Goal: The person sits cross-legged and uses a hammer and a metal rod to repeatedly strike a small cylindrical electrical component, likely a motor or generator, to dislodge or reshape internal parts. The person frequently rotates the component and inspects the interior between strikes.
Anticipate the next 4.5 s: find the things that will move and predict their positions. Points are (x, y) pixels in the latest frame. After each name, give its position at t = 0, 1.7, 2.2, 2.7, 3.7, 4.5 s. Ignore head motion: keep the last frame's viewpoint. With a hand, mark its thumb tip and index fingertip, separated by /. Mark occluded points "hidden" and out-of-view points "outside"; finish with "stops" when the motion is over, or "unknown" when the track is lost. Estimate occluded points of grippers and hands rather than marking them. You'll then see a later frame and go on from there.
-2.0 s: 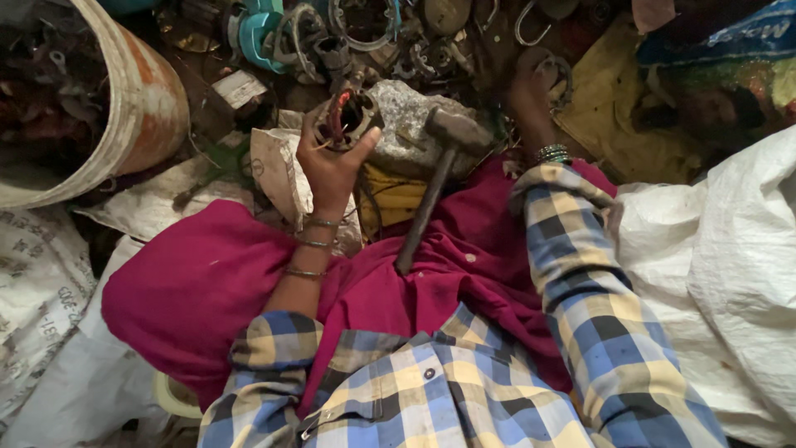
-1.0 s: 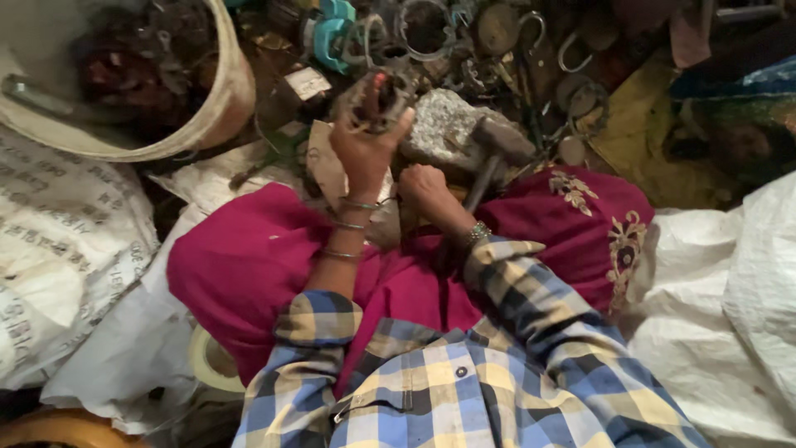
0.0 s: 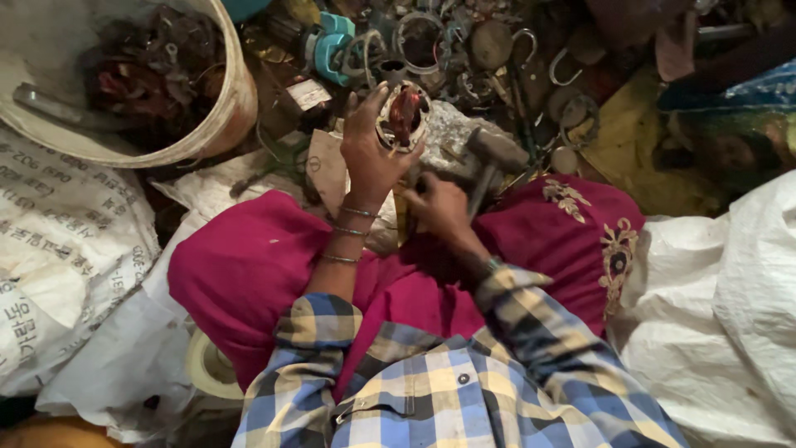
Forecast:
motor stator with copper windings: (403, 116) (426, 133) (423, 135) (424, 133) (425, 141) (432, 148)
metal pliers: (414, 199) (682, 266) (710, 316) (722, 290) (656, 242) (478, 196)
left hand: (421, 137)/(382, 88) (432, 152)/(419, 108) (433, 151)/(421, 111) (435, 150)/(423, 112) (440, 161)/(415, 110) (436, 151)/(436, 116)
right hand: (404, 193)/(419, 184) (567, 229)/(556, 206) (581, 231)/(568, 214) (634, 259)/(662, 277) (620, 234)/(592, 217) (490, 224)/(487, 225)

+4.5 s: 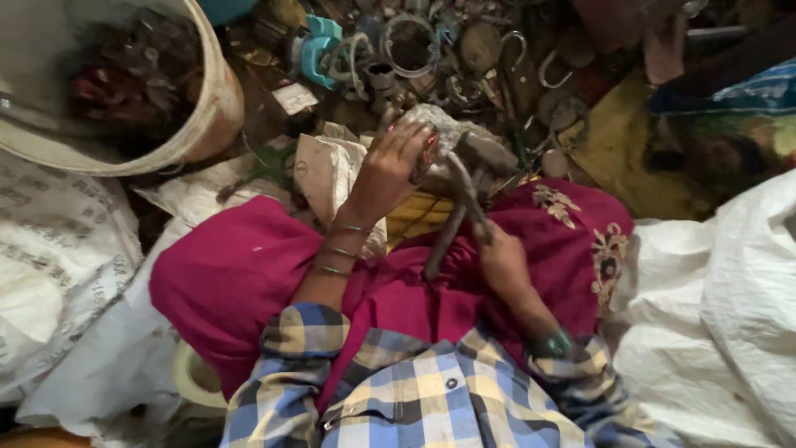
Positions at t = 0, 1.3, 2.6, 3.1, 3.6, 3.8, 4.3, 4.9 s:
motor stator with copper windings: (420, 153) (401, 152) (421, 149) (431, 161) (415, 155) (407, 153) (404, 147) (416, 175)
metal pliers: (469, 199) (464, 193) (447, 214) (467, 228) (459, 212) (452, 210) (451, 208) (486, 220)
left hand: (425, 156)/(424, 121) (378, 126)/(400, 127) (410, 143)/(412, 135) (430, 176)/(431, 130) (431, 171)/(415, 134) (423, 169)/(403, 130) (409, 152)/(403, 132) (388, 126)/(441, 160)
right hand: (481, 227)/(478, 228) (484, 231)/(467, 204) (467, 240)/(451, 216) (471, 273)/(455, 247) (458, 254)/(472, 223) (448, 253)/(467, 222) (455, 258)/(468, 220) (496, 265)/(487, 225)

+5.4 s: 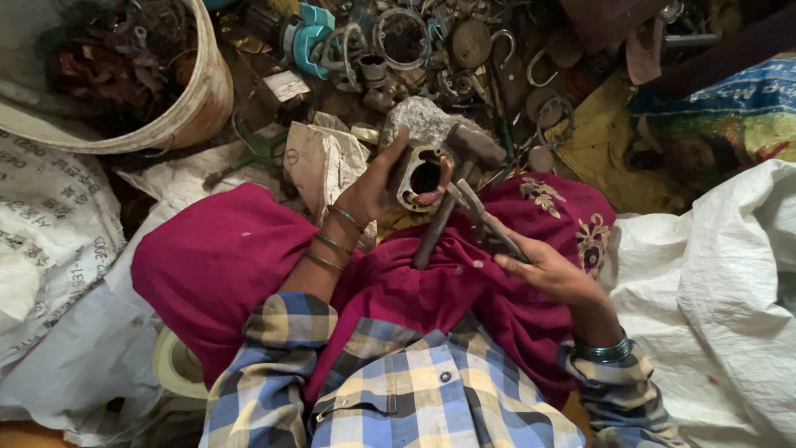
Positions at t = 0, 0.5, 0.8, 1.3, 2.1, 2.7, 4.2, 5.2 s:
motor stator with copper windings: (422, 177) (424, 191) (419, 181) (442, 203) (460, 165) (398, 132) (400, 121) (390, 125)
metal pliers: (485, 219) (481, 230) (475, 222) (495, 140) (488, 148) (425, 147) (541, 88) (422, 120)
left hand: (405, 124)/(446, 164) (422, 148)/(444, 178) (411, 134)/(441, 163) (433, 159)/(463, 192) (450, 178)/(452, 151) (400, 138)/(387, 121) (404, 147)/(381, 95) (400, 145)/(376, 94)
right hand: (496, 261)/(487, 217) (491, 266)/(478, 223) (483, 261)/(474, 219) (487, 183)/(504, 137) (483, 181)/(477, 178) (431, 142)/(419, 151) (513, 153)/(524, 117) (434, 131)/(432, 133)

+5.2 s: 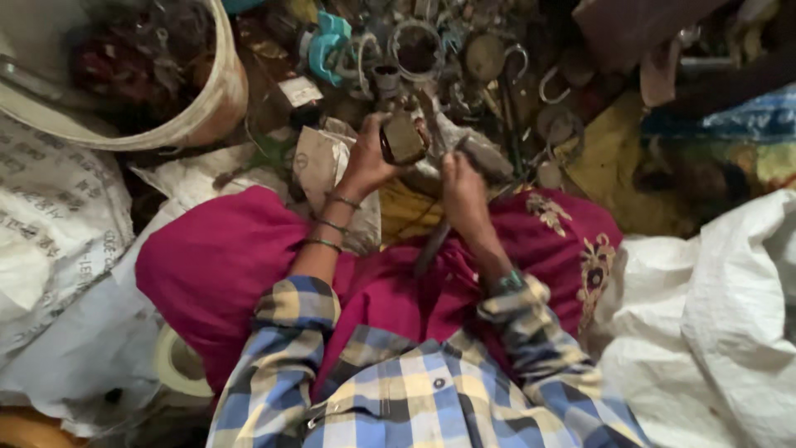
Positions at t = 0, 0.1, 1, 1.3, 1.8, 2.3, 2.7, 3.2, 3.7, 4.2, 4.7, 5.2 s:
motor stator with copper windings: (403, 137) (397, 126) (402, 134) (400, 139) (403, 131) (408, 129) (393, 129) (402, 142) (414, 149) (417, 151) (429, 160) (435, 166)
metal pliers: (435, 134) (465, 94) (492, 121) (521, 96) (450, 111) (469, 182) (456, 212) (431, 213) (437, 208) (447, 209) (453, 211) (453, 217)
left hand: (412, 157)/(391, 107) (414, 161)/(389, 111) (414, 165)/(388, 115) (416, 166)/(391, 117) (417, 166)/(393, 120) (420, 150)/(392, 104) (358, 111)/(394, 106) (370, 111)/(402, 105) (398, 133)/(421, 126) (401, 133)/(422, 122) (402, 134)/(437, 133) (409, 139)/(427, 138)
right hand: (447, 146)/(444, 148) (476, 143)/(469, 152) (485, 151)/(477, 147) (517, 141)/(506, 136) (461, 165)/(464, 164) (476, 206)/(463, 197) (449, 251)/(450, 233) (441, 255)/(433, 239) (446, 245)/(433, 230) (444, 246)/(453, 232) (450, 242)/(456, 217) (447, 240)/(460, 216)

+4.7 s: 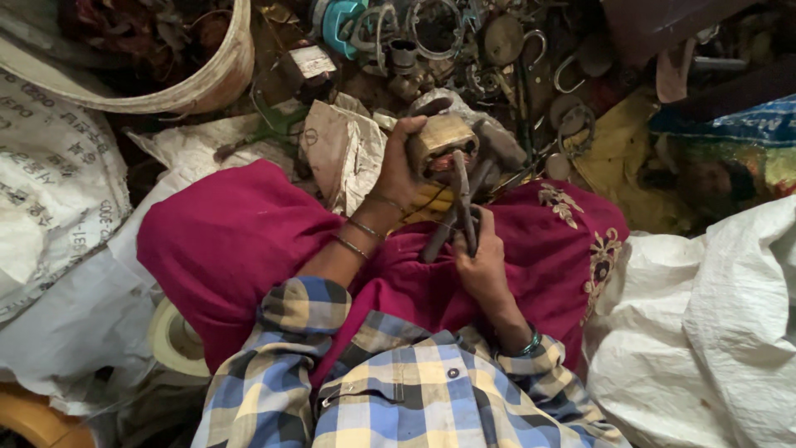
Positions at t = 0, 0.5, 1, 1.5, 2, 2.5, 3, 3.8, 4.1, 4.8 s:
motor stator with copper windings: (444, 147) (449, 153) (446, 146) (454, 152) (460, 155) (457, 152) (442, 164) (452, 138) (451, 141) (445, 152)
metal pliers: (464, 200) (462, 207) (470, 187) (479, 194) (476, 192) (469, 189) (468, 200) (467, 184) (466, 183) (481, 204)
left hand: (419, 118)/(454, 119) (425, 123)/(443, 124) (432, 118)/(448, 114) (450, 152)/(469, 106) (468, 180)/(452, 121) (463, 171)/(449, 118) (431, 196)/(461, 122) (461, 148)/(451, 102) (463, 160)/(450, 104) (445, 170)/(451, 112)
right hand: (458, 232)/(467, 207) (454, 230)/(469, 206) (471, 214)/(456, 221) (474, 232)/(469, 235) (467, 240)/(460, 214) (461, 233)/(456, 215) (487, 235)/(487, 201) (459, 231)/(455, 212) (455, 236)/(452, 225) (488, 243)/(482, 204)

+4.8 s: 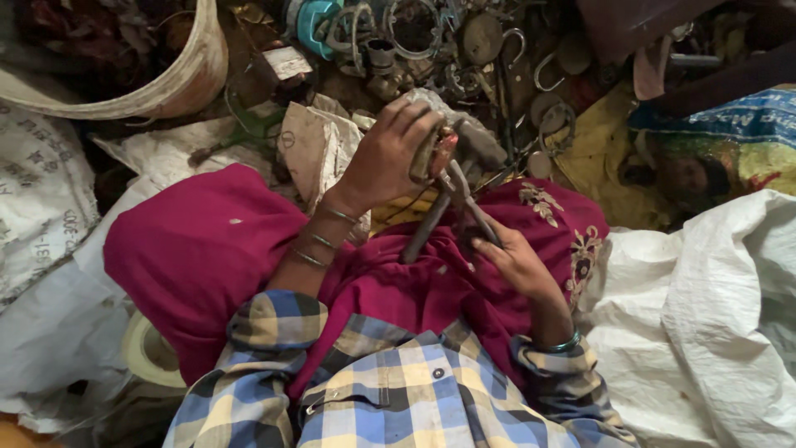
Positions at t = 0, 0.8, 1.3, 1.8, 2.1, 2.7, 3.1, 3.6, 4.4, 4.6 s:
motor stator with copper windings: (432, 153) (441, 157) (443, 173) (427, 140) (415, 138) (429, 201) (437, 202) (441, 171) (422, 152) (424, 152)
metal pliers: (468, 205) (485, 212) (487, 228) (481, 226) (463, 265) (472, 266) (472, 266) (472, 266) (461, 265) (462, 265)
left hand: (432, 171)/(437, 113) (437, 167)/(472, 154) (446, 179)/(477, 174) (444, 167)/(422, 105) (398, 132)/(407, 105) (403, 134)/(456, 162) (419, 138)/(464, 161) (456, 201)/(442, 120) (427, 171)/(420, 124) (425, 173)/(420, 127)
right hand: (475, 244)/(469, 205) (489, 245)/(487, 200) (493, 267)/(482, 248) (486, 266)/(489, 231) (483, 297)/(477, 257) (475, 215)/(470, 156) (467, 205)/(463, 190) (465, 157)/(462, 151) (468, 295)/(475, 259) (457, 295)/(477, 259)

